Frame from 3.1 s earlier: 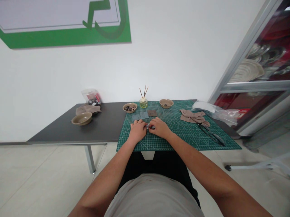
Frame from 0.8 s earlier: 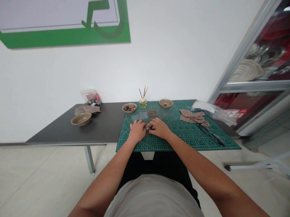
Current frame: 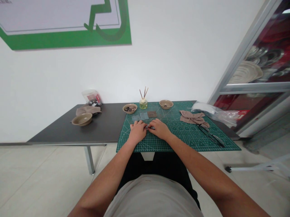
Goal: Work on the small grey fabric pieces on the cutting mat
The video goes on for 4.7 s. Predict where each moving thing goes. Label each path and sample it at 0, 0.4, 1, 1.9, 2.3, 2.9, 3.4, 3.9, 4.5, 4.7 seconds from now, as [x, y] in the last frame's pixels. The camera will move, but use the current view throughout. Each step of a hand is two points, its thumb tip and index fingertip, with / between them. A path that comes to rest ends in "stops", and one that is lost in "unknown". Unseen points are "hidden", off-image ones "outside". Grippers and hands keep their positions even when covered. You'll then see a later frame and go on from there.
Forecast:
small grey fabric piece: [148, 127] [149, 128] [148, 127] [148, 126] [151, 126] [149, 126] [151, 124] [153, 121] stops
left hand: [146, 127]/[147, 127] [146, 128]/[147, 126] [146, 127]/[147, 126] [146, 128]/[148, 125] [145, 127]/[150, 122] [142, 124]/[142, 120] [142, 126]/[143, 124] [143, 126]/[144, 125] [143, 126]/[144, 123] [143, 125]/[143, 120]
right hand: [149, 129]/[150, 129] [149, 128]/[151, 129] [149, 129]/[150, 129] [149, 127]/[151, 128] [149, 127]/[150, 124] [148, 129]/[150, 123] [151, 127]/[152, 125] [153, 123]/[153, 122] stops

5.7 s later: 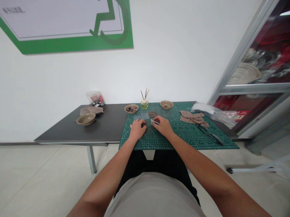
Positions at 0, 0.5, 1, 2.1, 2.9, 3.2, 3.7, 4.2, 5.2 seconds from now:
small grey fabric piece: [154, 122] [152, 122] [153, 122] [152, 123] [153, 122] [154, 122] [154, 122] [154, 121] [153, 115]
small dark stone: [143, 125] [143, 124] [143, 125] [143, 125] [143, 125] [143, 124] [142, 125] [142, 124] [147, 117]
left hand: [145, 126]/[146, 125] [145, 126]/[145, 125] [144, 126]/[145, 125] [145, 126]/[145, 125] [144, 126]/[145, 125] [144, 126]/[145, 125] [144, 126]/[145, 125] [144, 125]/[145, 124] [149, 121]/[149, 117]
right hand: [154, 123]/[154, 122] [153, 124]/[153, 119] [153, 123]/[152, 121] [153, 124]/[152, 116] [153, 123]/[153, 116] [153, 123]/[153, 116] [154, 123]/[153, 117] [154, 123]/[154, 118] [154, 116]/[152, 115]

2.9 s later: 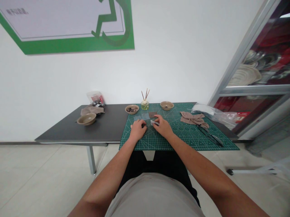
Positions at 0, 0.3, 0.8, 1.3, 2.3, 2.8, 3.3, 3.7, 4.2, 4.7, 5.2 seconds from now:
small grey fabric piece: [154, 122] [154, 122] [154, 123] [155, 121] [154, 115] [150, 121] stops
small dark stone: [143, 125] [144, 125] [143, 125] [142, 124] [147, 118] [144, 121] stops
left hand: [145, 126]/[146, 125] [145, 127]/[146, 125] [145, 126]/[146, 126] [145, 126]/[146, 124] [149, 121]/[149, 117] [149, 124]/[148, 121] [148, 122]/[148, 120] stops
right hand: [154, 124]/[153, 116] [154, 124]/[154, 116] [154, 124]/[154, 118] [154, 123]/[154, 119] [154, 116]/[152, 116] [150, 122]/[146, 119] stops

